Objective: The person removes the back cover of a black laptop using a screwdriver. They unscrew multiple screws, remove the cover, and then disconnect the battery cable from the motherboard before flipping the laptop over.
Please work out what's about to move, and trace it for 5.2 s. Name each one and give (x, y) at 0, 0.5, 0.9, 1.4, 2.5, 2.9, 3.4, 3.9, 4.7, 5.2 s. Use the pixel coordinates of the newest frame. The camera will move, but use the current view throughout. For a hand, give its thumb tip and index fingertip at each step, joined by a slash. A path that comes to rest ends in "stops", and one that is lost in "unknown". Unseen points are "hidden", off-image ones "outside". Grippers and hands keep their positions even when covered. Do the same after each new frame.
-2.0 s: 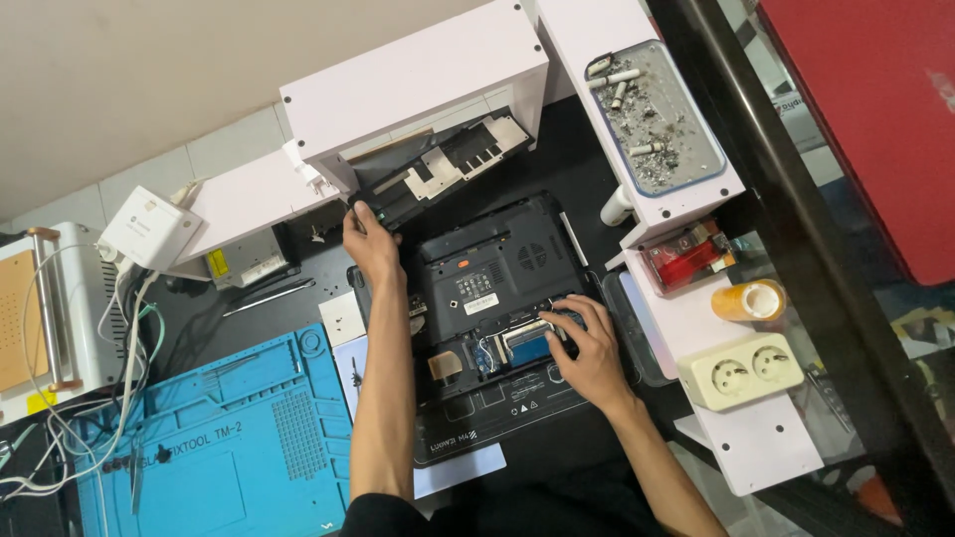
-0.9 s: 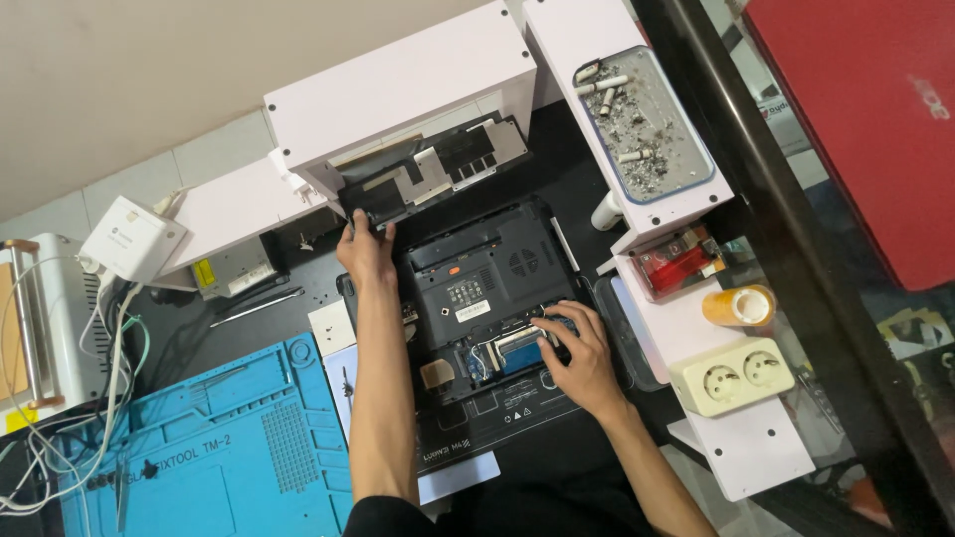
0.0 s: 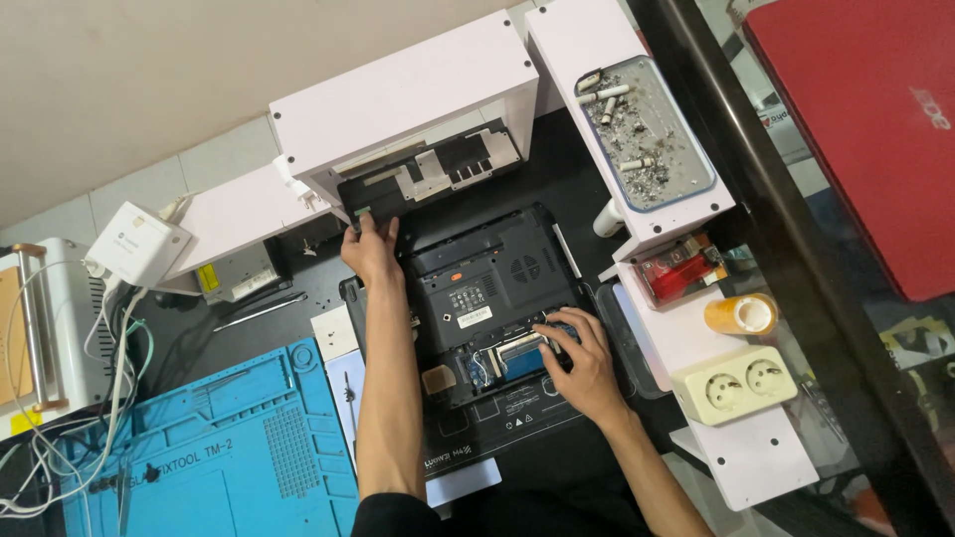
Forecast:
left hand: (364, 213)/(369, 217) (370, 216)/(379, 215) (367, 254)/(369, 240) (496, 378)/(479, 373) (484, 358)/(480, 361) (489, 359)/(487, 357) (512, 383)/(508, 382) (480, 327)/(477, 328) (486, 321)/(488, 318) (499, 309)/(499, 303)
right hand: (544, 347)/(538, 328) (544, 348)/(538, 329) (544, 349)/(538, 329) (512, 369)/(507, 344) (513, 367)/(503, 344) (513, 367)/(504, 342) (518, 355)/(523, 328) (519, 354)/(519, 336) stops

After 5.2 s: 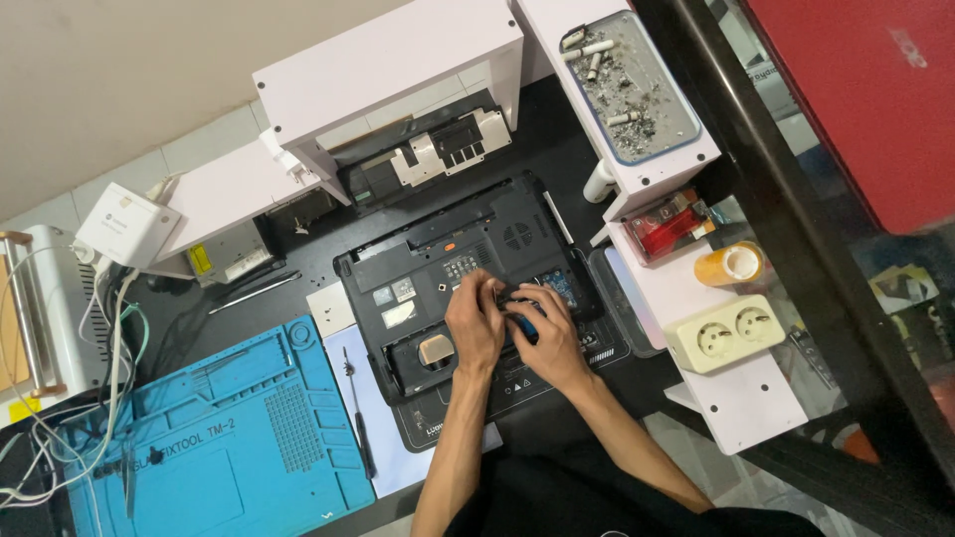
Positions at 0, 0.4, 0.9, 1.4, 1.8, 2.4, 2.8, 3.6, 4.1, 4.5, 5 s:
thin white laptop cable: (503, 301) (509, 310) (519, 308) (525, 312) (547, 318) (530, 328) (508, 335) (496, 322) (491, 329) stops
left hand: (485, 281)/(485, 275) (494, 307)/(495, 305) (514, 344)/(514, 339) (507, 327)/(507, 324) (556, 367)/(558, 360) (482, 360)/(482, 346) (467, 341)/(461, 338) (468, 343)/(463, 346) (447, 363)/(442, 361) (459, 394)/(443, 371) (450, 386)/(446, 376)
right hand: (509, 323)/(510, 308) (514, 319)/(514, 297) (526, 314)/(527, 302) (532, 299)/(547, 295) (536, 302)/(543, 292) (533, 322)/(529, 310) (524, 333)/(519, 326) (511, 336)/(507, 327) (525, 332)/(520, 324) (521, 363)/(515, 342) (521, 353)/(517, 342)

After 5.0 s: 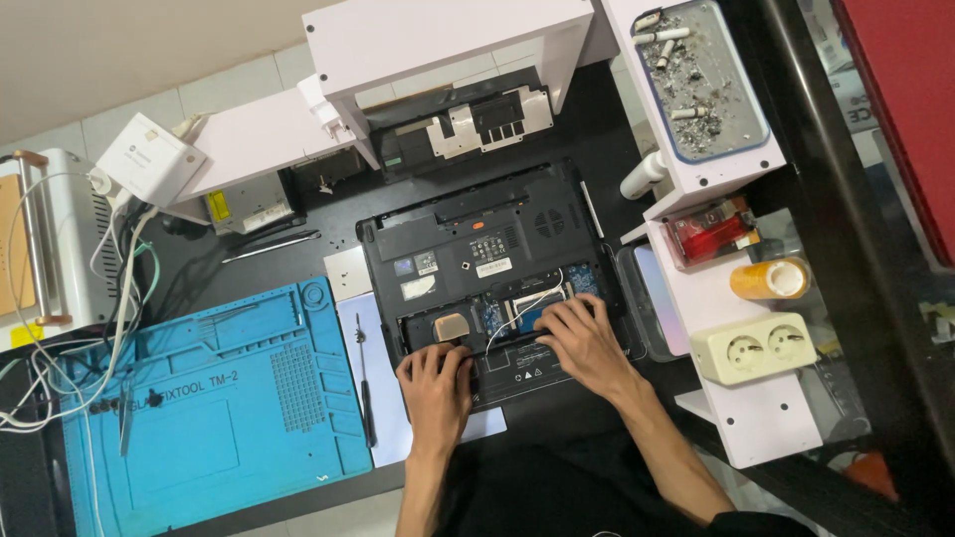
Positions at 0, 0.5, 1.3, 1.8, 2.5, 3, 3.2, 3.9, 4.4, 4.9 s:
left hand: (468, 362)/(465, 352) (469, 364)/(467, 345) (434, 354)/(423, 336) (407, 350)/(379, 349) (412, 348)/(382, 361) (413, 358)/(382, 371) (423, 351)/(381, 333) (451, 328)/(427, 225) (444, 325)/(435, 216) (442, 324)/(432, 218)
right hand: (543, 339)/(541, 327) (592, 290)/(617, 261) (593, 289)/(620, 267) (591, 292)/(617, 267) (595, 292)/(622, 269) (592, 296)/(619, 273) (589, 302)/(612, 270) (484, 322)/(467, 224) (455, 319)/(450, 224) (452, 323)/(451, 227)

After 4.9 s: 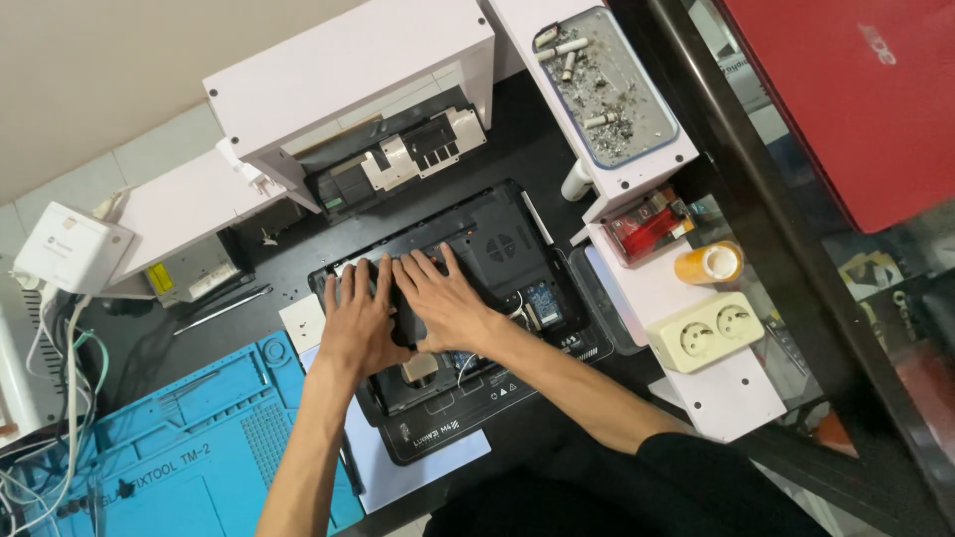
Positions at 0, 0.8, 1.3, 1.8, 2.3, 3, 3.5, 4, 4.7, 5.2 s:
black Acer laptop: (446, 300) (443, 307) (443, 307) (444, 305) (451, 316) (453, 323) (456, 313) (448, 303) (444, 290) (440, 281)
left hand: (409, 362)/(381, 260) (433, 404)/(431, 389) (437, 407)/(431, 390) (378, 394)/(353, 369) (379, 403)/(364, 377) (445, 425)/(424, 367) (457, 415)/(429, 356) (448, 405)/(417, 344) (430, 383)/(401, 323) (422, 369)/(392, 313)
right hand: (417, 359)/(400, 265) (511, 370)/(492, 359) (507, 374)/(494, 363) (545, 309)/(560, 272) (556, 319)/(571, 282) (556, 331)/(566, 294) (614, 326)/(580, 301) (502, 381)/(509, 355) (500, 380)/(503, 342) (504, 377)/(502, 339)

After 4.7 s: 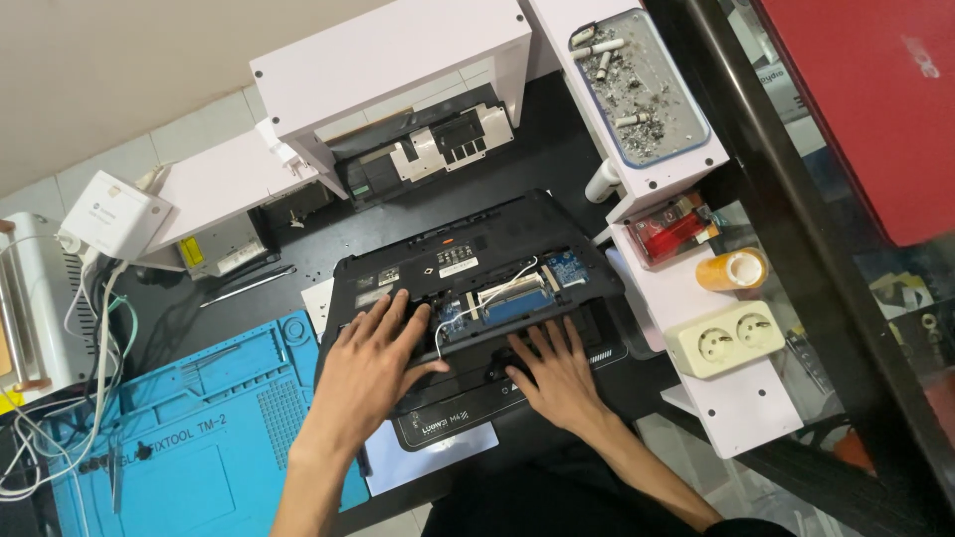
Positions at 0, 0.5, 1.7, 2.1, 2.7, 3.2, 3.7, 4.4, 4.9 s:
black Acer laptop: (463, 277) (460, 268) (463, 265) (463, 265) (462, 268) (461, 288) (472, 292) (416, 287) (419, 318)
left hand: (445, 366)/(420, 304) (438, 350)/(412, 294) (450, 343)/(426, 312) (448, 340)/(426, 318) (434, 318)/(415, 297) (415, 305)/(398, 292) (390, 381)/(372, 362) (392, 439)/(380, 433) (475, 431)/(457, 418)
right hand: (511, 371)/(516, 335) (516, 369)/(516, 331) (526, 351)/(535, 323) (522, 342)/(520, 329) (497, 335)/(499, 328) (510, 339)/(508, 323) (540, 353)/(543, 362) (502, 293)/(496, 252) (428, 306)/(381, 254)

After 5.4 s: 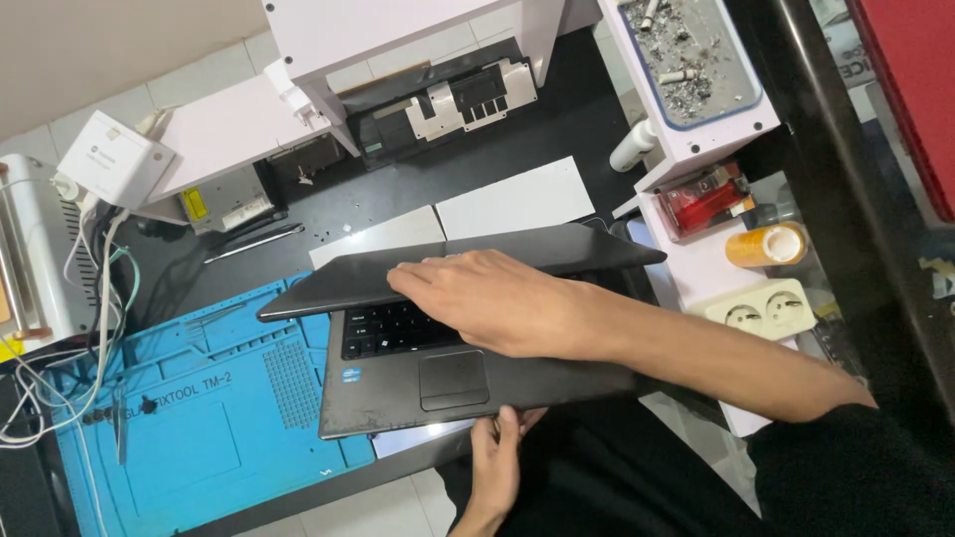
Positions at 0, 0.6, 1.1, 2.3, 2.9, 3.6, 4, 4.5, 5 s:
black Acer laptop: (469, 318) (475, 320) (471, 324) (478, 320) (475, 299) (471, 285) (471, 289) stops
left hand: (507, 403)/(531, 418) (513, 484)/(506, 469) (383, 389)/(373, 351) (376, 377)/(376, 340) (359, 275)/(340, 257) (359, 206)/(331, 192) (353, 221)/(308, 190) (346, 292)/(337, 276) (367, 304)/(347, 280)
right hand: (457, 307)/(412, 283) (479, 344)/(411, 302) (464, 382)/(412, 342) (399, 369)/(391, 326) (388, 365)/(372, 303) (412, 354)/(399, 305) (578, 300)/(605, 262) (577, 291)/(594, 258) (582, 298)/(599, 249)

